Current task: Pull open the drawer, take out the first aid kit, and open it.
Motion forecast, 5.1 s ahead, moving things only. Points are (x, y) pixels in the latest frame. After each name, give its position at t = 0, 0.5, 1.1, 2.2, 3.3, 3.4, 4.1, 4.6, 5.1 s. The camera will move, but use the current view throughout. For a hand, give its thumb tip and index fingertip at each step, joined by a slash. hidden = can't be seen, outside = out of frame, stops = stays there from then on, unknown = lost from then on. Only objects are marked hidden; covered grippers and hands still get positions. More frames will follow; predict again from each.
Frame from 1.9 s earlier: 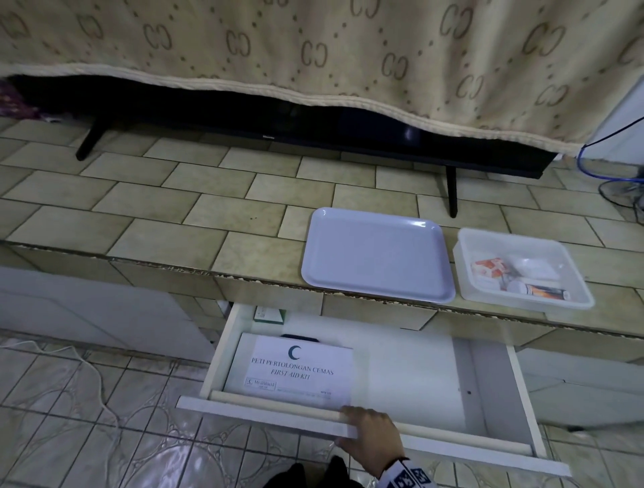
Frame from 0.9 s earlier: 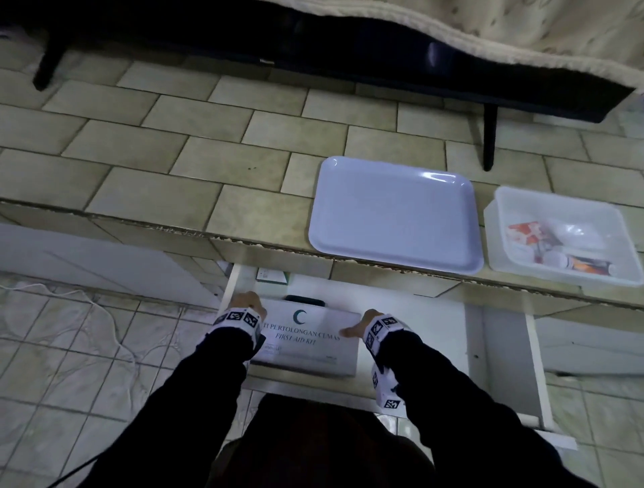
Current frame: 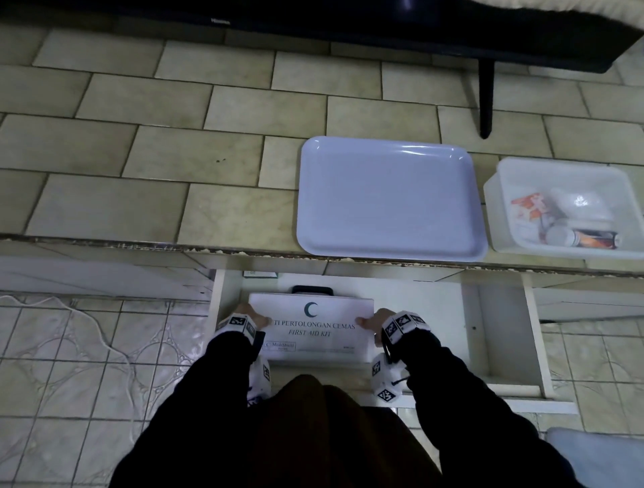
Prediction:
white drawer: (382, 337) (382, 337) (382, 337) (382, 337) (373, 320) (372, 310) (388, 294) (361, 292) (361, 292)
white first aid kit box: (310, 327) (318, 326) (193, 266) (176, 167) (180, 175) (180, 175) (180, 175) (180, 175) (174, 169)
left hand: (272, 320)/(249, 313) (272, 308)/(236, 307) (110, 241)/(62, 251) (171, 144)/(121, 103) (265, 173)/(246, 140) (265, 173)/(246, 139) (263, 174)/(245, 139) (266, 173)/(246, 140) (162, 198)/(101, 186)
right hand: (351, 316)/(372, 332) (370, 315)/(383, 329) (294, 256)/(308, 269) (282, 156)/(297, 154) (350, 376)/(342, 389) (350, 360)/(341, 363) (365, 285)/(354, 289) (332, 294)/(332, 285) (237, 117)/(229, 99)

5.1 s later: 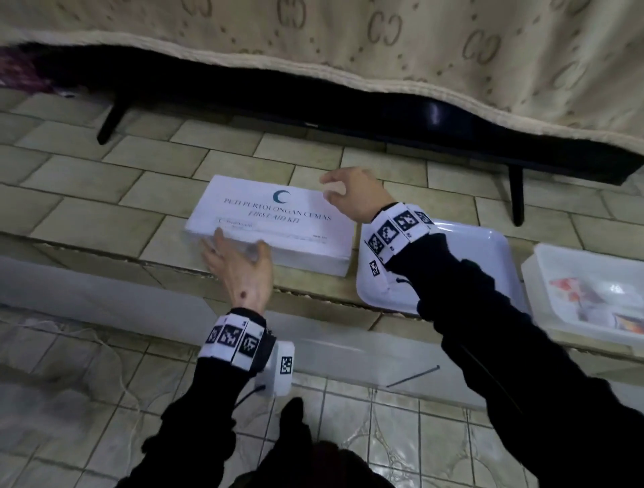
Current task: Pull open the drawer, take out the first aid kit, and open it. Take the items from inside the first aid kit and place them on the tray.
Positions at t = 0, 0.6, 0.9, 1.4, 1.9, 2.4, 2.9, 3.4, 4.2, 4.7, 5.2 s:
white first aid kit box: (274, 221) (282, 226) (287, 221) (279, 215) (272, 213) (283, 212) (282, 217) (281, 215) (267, 197) (285, 186) (291, 192)
left hand: (261, 241)/(217, 227) (256, 211)/(236, 186) (281, 222)/(276, 193) (328, 267)/(308, 234) (222, 251)/(237, 223) (214, 232)/(235, 210) (212, 218)/(210, 234) (218, 217)/(223, 233) (166, 139)/(191, 133) (225, 70)/(228, 95) (235, 74)/(240, 100)
right hand: (328, 190)/(322, 177) (313, 242)/(324, 223) (339, 202)/(326, 190) (328, 193)/(302, 174) (338, 215)/(320, 196) (322, 253)/(321, 232) (353, 245)/(344, 261) (348, 236)/(344, 249) (348, 186)/(359, 165) (374, 79)/(379, 112) (294, 101)/(295, 86)

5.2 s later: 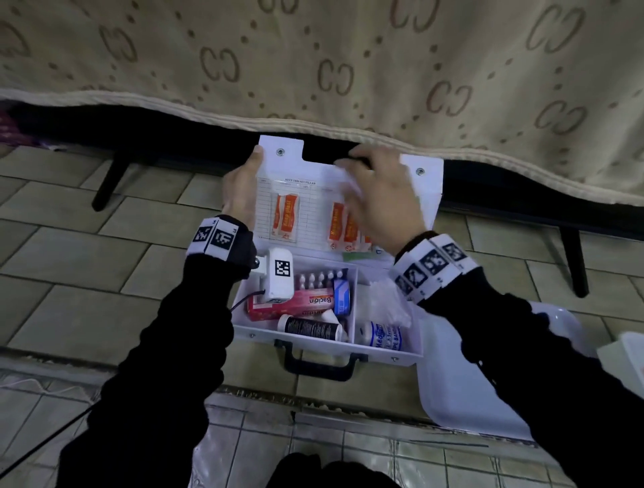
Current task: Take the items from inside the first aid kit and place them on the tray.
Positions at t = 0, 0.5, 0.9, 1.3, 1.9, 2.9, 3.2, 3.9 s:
white printed paper sheet: (307, 211) (307, 211) (297, 217) (303, 221) (492, 231) (458, 368) stops
green card: (360, 254) (360, 254) (360, 254) (360, 254) (360, 254) (360, 254) (360, 254) (395, 231)
left hand: (266, 145)/(270, 171) (258, 150)/(261, 173) (256, 154)/(272, 173) (255, 152)/(270, 166) (256, 163)/(251, 194) (254, 165)/(255, 157) (308, 165)/(310, 152) (329, 179)/(334, 169)
right hand: (344, 184)/(341, 162) (314, 219)/(306, 180) (309, 201)/(305, 187) (298, 182)/(288, 184) (542, 219)/(538, 217) (433, 212)/(429, 211) (438, 210)/(435, 219) (422, 227)/(408, 211)

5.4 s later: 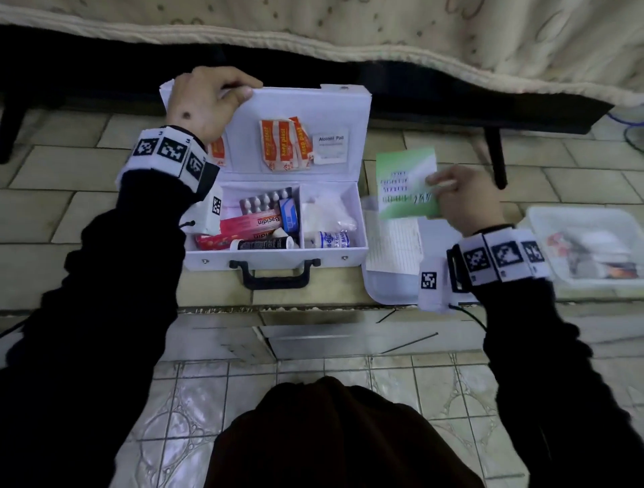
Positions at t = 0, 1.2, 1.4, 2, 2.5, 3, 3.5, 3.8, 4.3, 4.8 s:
white first aid kit box: (274, 191) (275, 189) (272, 189) (280, 182) stops
green card: (408, 183) (387, 219) stops
small strip of orange plasters: (217, 149) (217, 149) (217, 149) (217, 149) (213, 141) (216, 107) (381, 168) (387, 223) hidden hidden
left hand: (248, 84)/(256, 77) (164, 79)/(156, 80) (165, 88)/(184, 106) (168, 90)/(180, 96) (177, 98)/(180, 98) (188, 98)/(189, 102) (187, 99)/(187, 99) (186, 102)/(186, 97) (189, 102)/(193, 96) (250, 108)/(264, 94)
right hand: (442, 186)/(428, 179) (348, 85)/(363, 110) (344, 72)/(358, 57) (221, 136)/(207, 111) (220, 105)/(213, 104) (225, 88)/(219, 84) (388, 143)/(386, 145) (393, 202)/(388, 202) (338, 131)/(311, 103) (327, 129)/(307, 109)

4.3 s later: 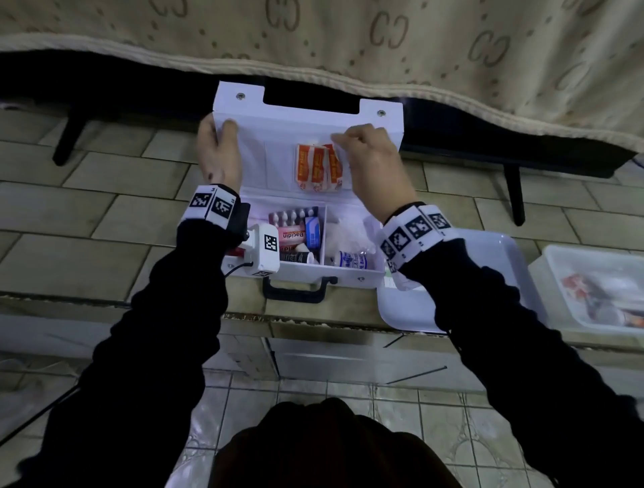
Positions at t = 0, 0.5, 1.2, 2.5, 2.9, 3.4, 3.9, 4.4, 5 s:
wide strip of orange plasters: (318, 166) (318, 166) (321, 166) (317, 169) (312, 167) (326, 127) (423, 227) (409, 252) (409, 252)
left hand: (229, 125)/(234, 120) (283, 133)/(297, 123) (301, 148)/(300, 141) (295, 149)/(300, 143) (288, 153)/(299, 142) (291, 153)/(299, 145) (296, 151)/(301, 143) (300, 152)/(302, 145) (310, 164)/(302, 146)
right hand: (361, 159)/(338, 133) (350, 157)/(334, 137) (341, 141)/(336, 138) (352, 157)/(340, 139) (323, 150)/(319, 142) (345, 106)/(339, 110) (429, 204)/(423, 203) (405, 224)/(414, 223) (366, 176)/(357, 142)

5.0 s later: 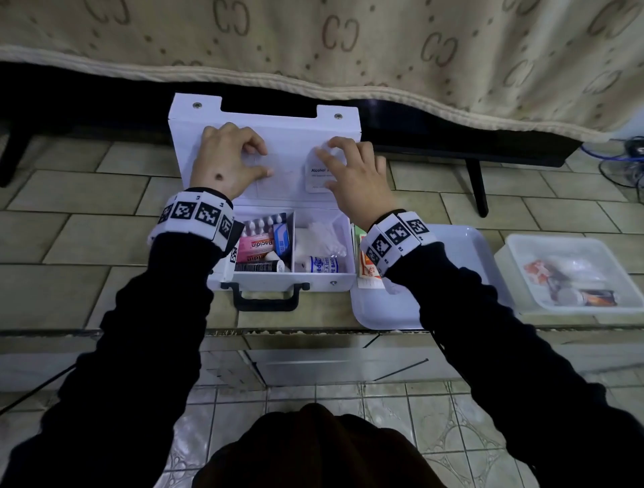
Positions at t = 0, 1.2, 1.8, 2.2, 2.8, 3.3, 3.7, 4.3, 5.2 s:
white first aid kit box: (277, 206) (279, 207) (277, 207) (277, 207) (270, 209) (268, 234) (274, 236) (266, 238) (266, 238)
white alcohol pad packet: (318, 175) (353, 129) (408, 236) (407, 239) (407, 239) (407, 239) (407, 239) (407, 239) hidden
red and pink ointment box: (255, 247) (255, 247) (255, 247) (255, 247) (255, 247) (255, 247) (255, 247) (249, 242) (452, 249)
blue tape roll: (282, 239) (282, 239) (282, 239) (282, 239) (282, 239) (282, 239) (282, 239) (279, 241) (484, 243)
left hand: (273, 170)/(263, 152) (271, 161)/(284, 155) (273, 160)/(283, 155) (274, 159)/(283, 154) (185, 169)/(182, 144) (212, 192)/(208, 175) (231, 185)/(237, 186) (241, 261)/(241, 235) (455, 240)/(433, 235)
right hand: (329, 179)/(319, 146) (358, 118)/(361, 118) (418, 230)/(423, 225) (393, 196)/(398, 189) (352, 157)/(353, 156) (339, 186)/(327, 185) (314, 177)/(305, 168) (277, 247)/(272, 223) (489, 249)/(497, 245)

